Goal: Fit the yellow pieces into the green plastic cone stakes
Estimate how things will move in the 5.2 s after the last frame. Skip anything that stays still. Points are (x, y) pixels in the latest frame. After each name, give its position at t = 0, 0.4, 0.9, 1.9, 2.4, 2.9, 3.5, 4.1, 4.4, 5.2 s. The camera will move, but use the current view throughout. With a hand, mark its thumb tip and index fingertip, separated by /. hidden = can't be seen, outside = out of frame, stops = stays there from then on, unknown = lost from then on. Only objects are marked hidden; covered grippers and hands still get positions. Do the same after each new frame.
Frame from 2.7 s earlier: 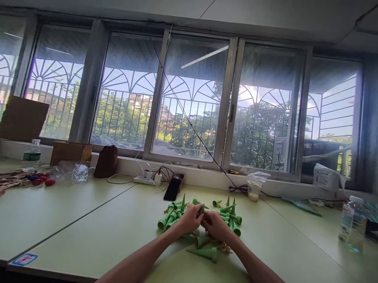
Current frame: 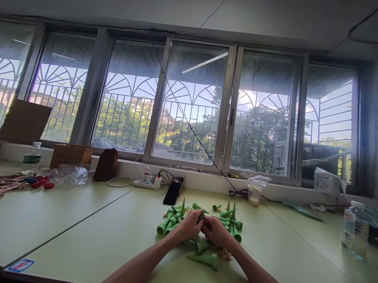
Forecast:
left hand: (201, 221)/(200, 223) (202, 221)/(200, 223) (202, 218)/(202, 221) (204, 211)/(203, 216) (203, 208)/(202, 214) (202, 206)/(203, 211) (204, 207)/(204, 211) stops
right hand: (204, 228)/(204, 232) (204, 229)/(205, 232) (203, 226)/(203, 231) (204, 219)/(205, 228) (205, 220)/(209, 229) (202, 222)/(207, 227) (200, 224)/(208, 229) (204, 218)/(207, 227) (205, 216)/(209, 225) (205, 216)/(208, 228)

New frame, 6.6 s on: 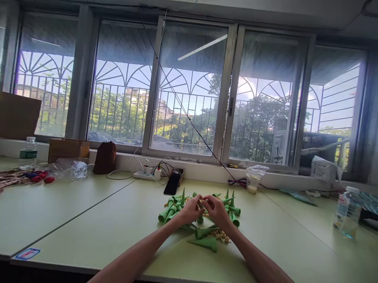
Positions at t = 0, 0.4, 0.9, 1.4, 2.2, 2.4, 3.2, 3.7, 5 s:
green plastic cone stake: (234, 210) (234, 210) hidden hidden hidden hidden hidden hidden (226, 195)
green plastic cone stake: hidden hidden (225, 202) (225, 202) (225, 202) (225, 202) (222, 198) (220, 195) (220, 195)
left hand: (203, 210)/(205, 204) (205, 211)/(206, 201) (202, 200)/(201, 197) (201, 199)/(201, 197) (202, 199)/(201, 198) (202, 199)/(202, 199) (203, 200)/(202, 201) (203, 200)/(202, 202) (204, 201)/(203, 204)
right hand: (203, 201)/(202, 202) (204, 199)/(206, 206) (238, 185)/(236, 184) (240, 192)/(238, 195) (236, 192)/(234, 193) (234, 193)/(233, 196) (225, 193)/(223, 192) (233, 201)/(229, 201) (228, 198)/(227, 195)

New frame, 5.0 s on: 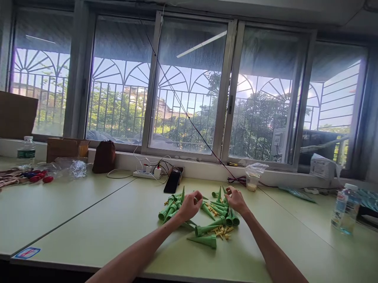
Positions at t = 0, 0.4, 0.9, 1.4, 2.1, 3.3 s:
green plastic cone stake: (226, 193) (220, 194) (211, 201) (206, 199) (201, 193) (203, 194)
left hand: (203, 200)/(203, 202) (204, 201)/(204, 202) (206, 209)/(207, 203) (206, 207)/(206, 201) (205, 199)/(202, 198) (205, 202)/(203, 200)
right hand: (228, 196)/(226, 193) (217, 193)/(216, 187) (211, 194)/(212, 188) (211, 193)/(210, 189) (215, 209)/(210, 208) (212, 195)/(210, 196)

